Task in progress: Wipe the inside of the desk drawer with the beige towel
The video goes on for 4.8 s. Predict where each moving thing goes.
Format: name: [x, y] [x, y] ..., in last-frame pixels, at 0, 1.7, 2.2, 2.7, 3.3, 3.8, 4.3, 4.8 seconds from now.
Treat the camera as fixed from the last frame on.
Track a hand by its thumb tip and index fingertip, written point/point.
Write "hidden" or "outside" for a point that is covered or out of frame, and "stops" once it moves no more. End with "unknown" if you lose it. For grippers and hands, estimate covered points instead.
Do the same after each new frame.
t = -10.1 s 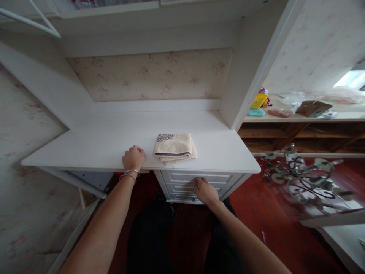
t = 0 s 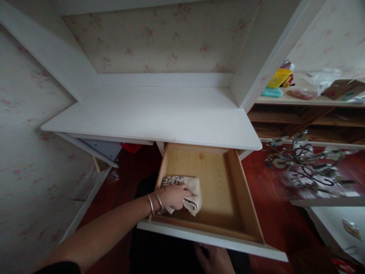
beige patterned towel: [185, 193] [200, 155] [229, 159] [237, 185] [220, 222] [188, 213] [180, 181] [175, 161]
left hand: [180, 205]/[191, 201] [203, 154]/[202, 153] [232, 166]/[234, 157] [232, 192]/[239, 193] [206, 224]/[211, 227] [176, 206]/[184, 217] unknown

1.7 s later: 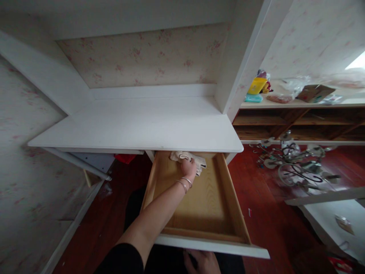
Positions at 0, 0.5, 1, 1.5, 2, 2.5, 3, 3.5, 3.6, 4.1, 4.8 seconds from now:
beige patterned towel: [189, 161] [215, 162] [222, 187] [206, 226] [174, 219] [167, 188] [164, 169] [152, 217] [159, 218] [227, 236] [234, 217]
left hand: [192, 159]/[191, 159] [218, 169]/[220, 160] [218, 195]/[224, 195] [193, 230]/[198, 232] [162, 213]/[170, 224] unknown

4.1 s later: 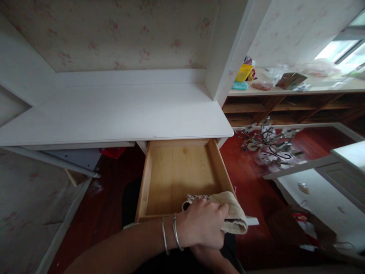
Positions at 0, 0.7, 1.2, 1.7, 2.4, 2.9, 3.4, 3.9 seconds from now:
beige patterned towel: [224, 211] [229, 194] [215, 157] [214, 152] [200, 212] [146, 201] [153, 153] [145, 183]
white-fronted wooden drawer: [185, 181] [185, 181] [189, 186] stops
left hand: [219, 232]/[225, 216] [243, 205]/[251, 204] [216, 162]/[225, 158] [214, 159]/[224, 153] [191, 225]/[204, 220] [147, 212]/[155, 208] [157, 159]/[161, 158] [135, 190]/[146, 179]
right hand: [190, 235]/[186, 223] [187, 233]/[182, 234] [187, 234]/[182, 235] [187, 233]/[182, 235] [186, 233]/[182, 233] [184, 233]/[182, 235] [184, 230]/[180, 230] [183, 226]/[180, 227]

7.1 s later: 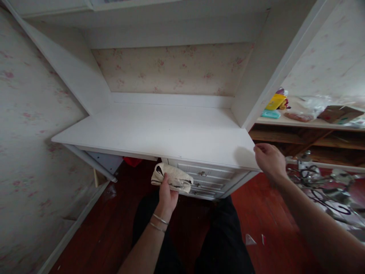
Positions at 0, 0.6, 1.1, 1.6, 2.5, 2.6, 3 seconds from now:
beige patterned towel: [172, 179] [184, 170] [232, 178] [230, 184] [184, 176] [183, 175] [202, 175]
left hand: [168, 174]/[170, 169] [186, 169]/[181, 164] [232, 175]/[230, 173] [230, 182]/[231, 180] [186, 174]/[183, 169] [183, 172]/[181, 166] [199, 173]/[200, 166]
right hand: [254, 148]/[252, 148] [245, 146]/[253, 147] stops

